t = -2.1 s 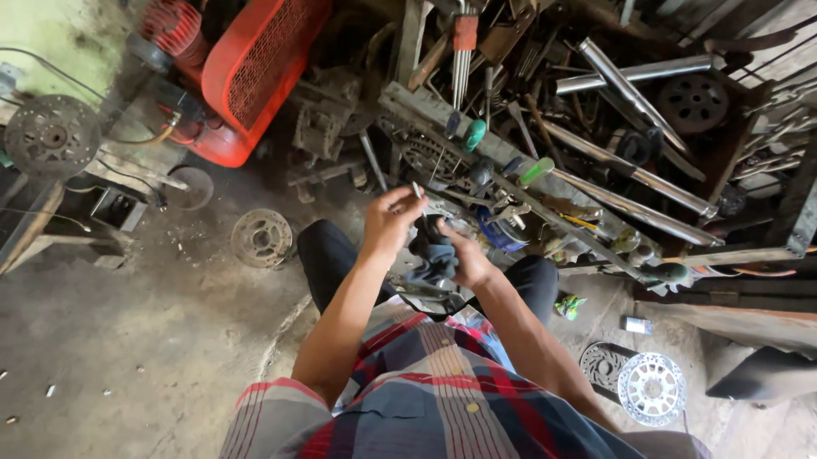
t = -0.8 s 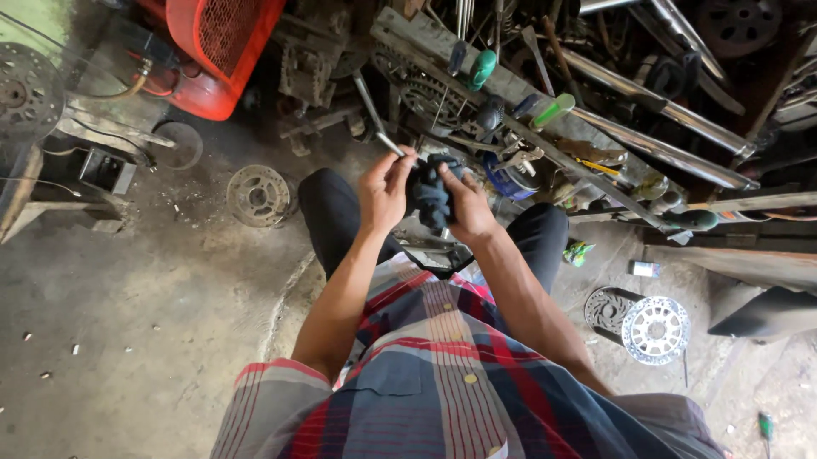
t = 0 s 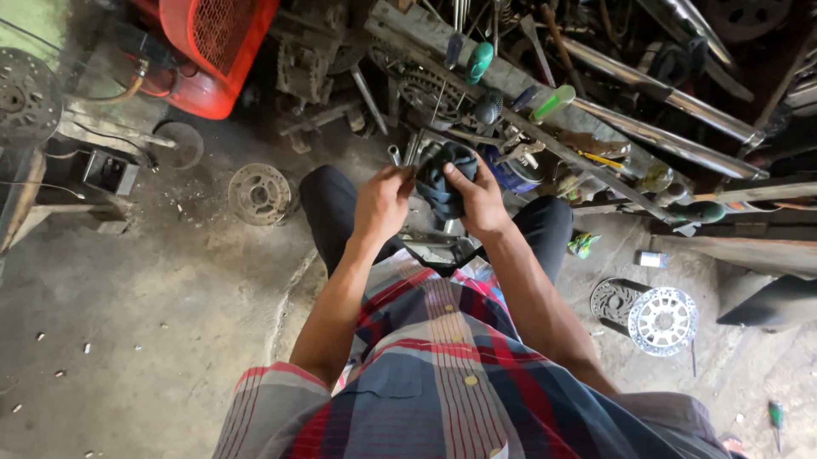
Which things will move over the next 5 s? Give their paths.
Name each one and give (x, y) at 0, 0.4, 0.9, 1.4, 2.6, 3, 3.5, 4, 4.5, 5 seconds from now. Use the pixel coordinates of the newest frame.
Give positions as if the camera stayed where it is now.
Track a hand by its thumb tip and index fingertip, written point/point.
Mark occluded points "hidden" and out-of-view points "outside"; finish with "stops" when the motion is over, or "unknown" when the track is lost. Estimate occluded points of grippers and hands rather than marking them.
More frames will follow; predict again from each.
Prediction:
dark grey rag: (443, 181) (454, 178) (457, 182) (423, 201) (431, 214) (440, 217) (473, 217) (468, 207) (471, 213) (483, 199)
thin metal rod tool: hidden hidden (383, 176) (401, 177) (415, 168) (419, 169) (395, 130) (406, 158) (417, 183) (426, 207)
left hand: (410, 182)/(415, 169) (409, 196)/(408, 184) (392, 181)/(385, 167) (405, 185)/(403, 169) (414, 169)/(415, 159) (418, 165)/(415, 156) (403, 151)/(413, 156) (461, 227)/(457, 237) (450, 246)/(443, 254) (411, 219)/(401, 237)
right hand: (449, 165)/(448, 153) (461, 163)/(461, 156) (462, 186)/(467, 161) (425, 219)/(415, 174) (432, 197)/(425, 192) (438, 203)/(435, 203) (469, 205)/(465, 205) (499, 169)/(480, 175) (474, 189)/(478, 187) (477, 191)/(490, 175)

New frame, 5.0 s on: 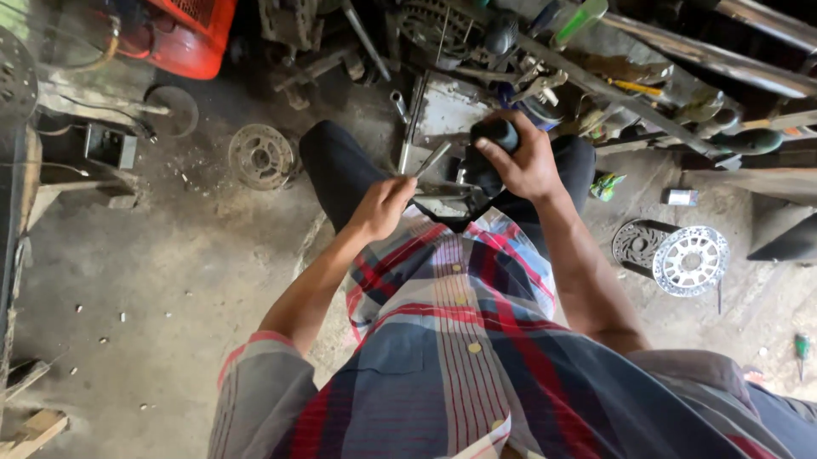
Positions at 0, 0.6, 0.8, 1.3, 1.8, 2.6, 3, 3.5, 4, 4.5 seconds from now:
dark grey rag: (488, 153) (468, 157) (469, 158) (473, 161) (467, 162) (443, 179) (444, 180) (447, 176) (437, 177) (450, 182)
thin metal rod tool: (426, 166) (436, 167) (436, 170) (435, 178) (428, 183) (407, 145) (417, 149) (415, 141) (407, 140) (399, 134)
left hand: (410, 181)/(403, 201) (424, 182)/(418, 195) (426, 184)/(420, 196) (430, 188)/(420, 199) (434, 186)/(430, 181) (419, 152)/(416, 148) (426, 159)/(428, 154) (414, 148)/(421, 143) (409, 141)/(409, 138) (395, 132)/(398, 122)
right hand: (480, 145)/(493, 125) (455, 163)/(479, 115) (457, 161)/(476, 116) (461, 158)/(482, 129) (485, 147)/(494, 108) (435, 187)/(434, 153) (435, 184)/(435, 149) (436, 178)/(441, 147) (427, 177)/(433, 151) (449, 172)/(443, 163)

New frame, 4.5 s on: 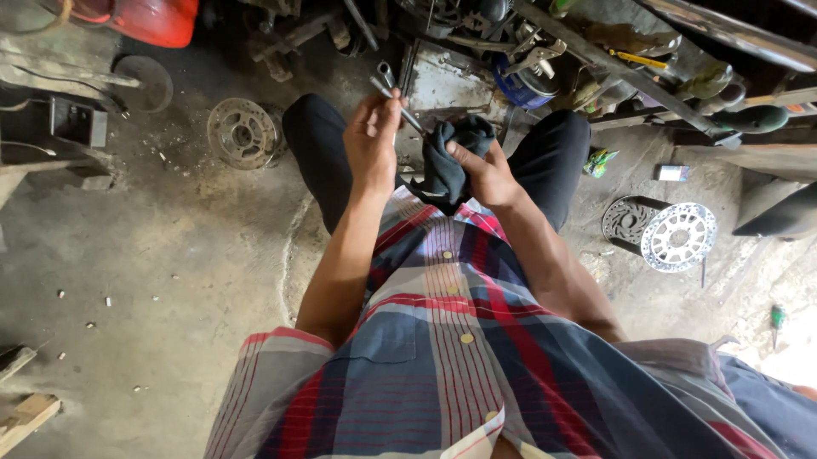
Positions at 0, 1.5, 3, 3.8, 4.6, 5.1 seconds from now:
dark grey rag: (451, 157) (514, 159) (521, 160) (427, 142) (419, 153) (420, 148)
thin metal rod tool: (397, 105) (367, 42) hidden hidden hidden hidden
left hand: (393, 103)/(396, 92) (337, 7)/(333, 24) (446, 112)/(443, 119) (400, 220)/(402, 207) (421, 233)/(417, 232) (422, 219)/(417, 218)
right hand: (450, 146)/(443, 136) (547, 131)/(520, 135) (534, 149)/(524, 135) (439, 147)/(443, 130) (430, 147)/(444, 133) (436, 141)/(448, 131)

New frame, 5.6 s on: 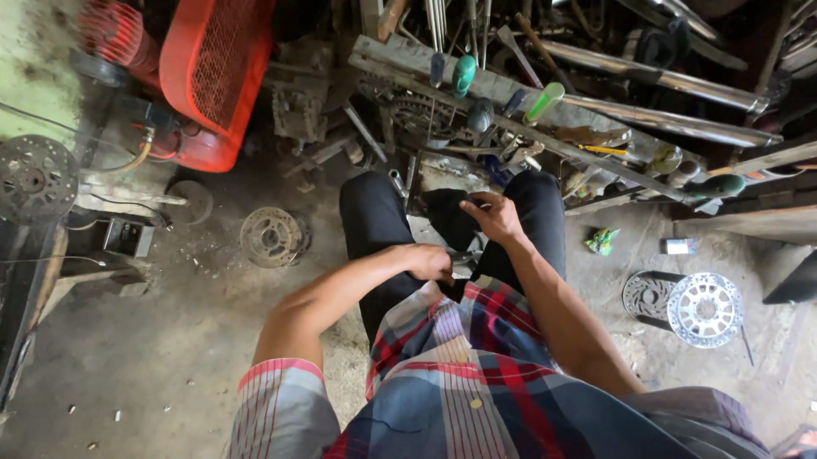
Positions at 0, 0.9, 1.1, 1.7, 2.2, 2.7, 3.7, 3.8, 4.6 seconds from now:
dark grey rag: (451, 217) (451, 249) (450, 244) (471, 197) (487, 208) (485, 222) (478, 225) (474, 223) (404, 211)
blue-handled screwdriver: (434, 98) (434, 98) (434, 98) (434, 98) (434, 98) (434, 98) (412, 57) (347, 142) (371, 208)
left hand: (450, 286)/(441, 281) (442, 209)/(444, 202) (468, 222)/(471, 216) (459, 241)/(457, 211) (469, 251)/(475, 233) (432, 101)/(417, 74) (329, 64)/(292, 19) (263, 180)/(232, 128) (362, 210)/(357, 195)
right hand: (464, 206)/(472, 198) (474, 202)/(452, 214) (454, 222)/(437, 231) (473, 205)/(462, 205) (493, 198)/(471, 192) (495, 198)/(471, 191) (490, 208)/(470, 202) (484, 213)/(464, 215) (406, 228)/(396, 224)

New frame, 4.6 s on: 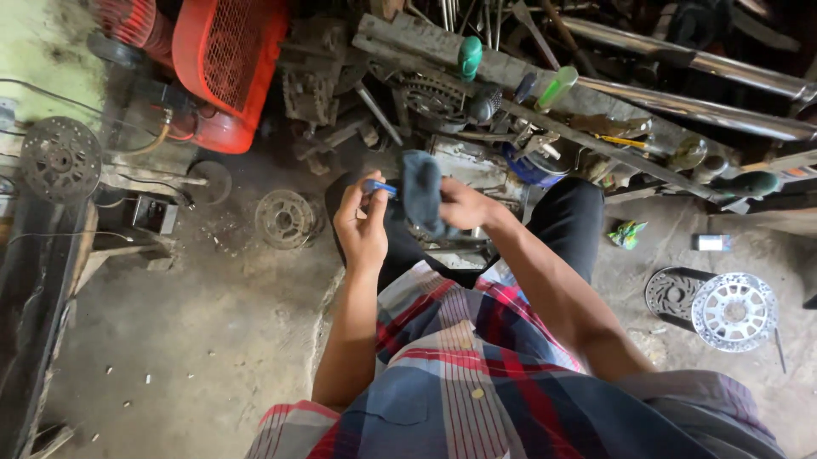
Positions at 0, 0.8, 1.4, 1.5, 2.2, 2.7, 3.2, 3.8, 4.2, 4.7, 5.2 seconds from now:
dark grey rag: (423, 194) (433, 218) (429, 202) (448, 211) (433, 197) (441, 213) (426, 195) (444, 217) (469, 223) (460, 181) (485, 199)
blue-handled screwdriver: (389, 190) (344, 204) (320, 205) (328, 209) (411, 180) (389, 184) (374, 184) (361, 162) (291, 145) (436, 168) hidden
left hand: (380, 191)/(375, 175) (285, 200)/(283, 184) (249, 203)/(248, 188) (243, 209)/(241, 193) (409, 182)/(408, 165) (356, 170)/(361, 153) (351, 163)/(343, 179) (382, 179)/(399, 177) (310, 162)/(327, 165) (429, 194)/(433, 196) (473, 228)/(471, 216)
right hand: (424, 211)/(414, 206) (439, 227)/(427, 226) (433, 228)/(424, 221) (448, 232)/(440, 225) (435, 211)/(420, 199) (446, 222)/(432, 218) (428, 218)/(419, 208) (450, 231)/(437, 218) (475, 230)/(465, 226) (484, 177)/(461, 167) (524, 170)/(501, 170)

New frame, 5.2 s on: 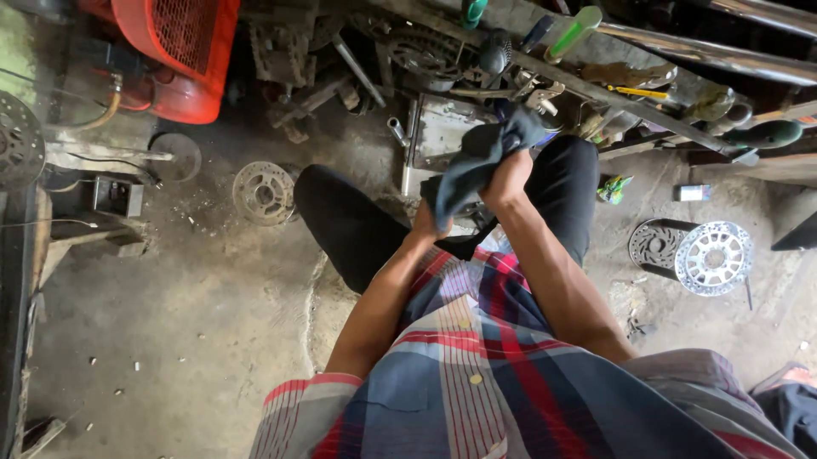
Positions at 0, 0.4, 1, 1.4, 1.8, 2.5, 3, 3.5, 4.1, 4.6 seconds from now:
dark grey rag: (477, 161) (549, 117) (488, 136) (484, 151) (507, 159) (478, 168) (473, 155) (469, 161) (500, 151) (459, 180)
left hand: (465, 192)/(462, 179) (447, 180)/(444, 194) (449, 173)/(450, 177) (446, 172)/(447, 182) (447, 172)/(449, 176) (457, 191)/(456, 186) (455, 187)/(454, 175) (441, 179)/(444, 173) (435, 169)/(438, 168) (443, 176)/(445, 174)
right hand: (519, 127)/(495, 127) (547, 123)/(541, 111) (482, 152)/(484, 133) (470, 157)/(475, 145) (529, 146)/(519, 131) (478, 191)/(502, 183) (483, 153)/(480, 149) (464, 168)/(479, 159) (502, 157)/(507, 143) (472, 187)/(457, 153)

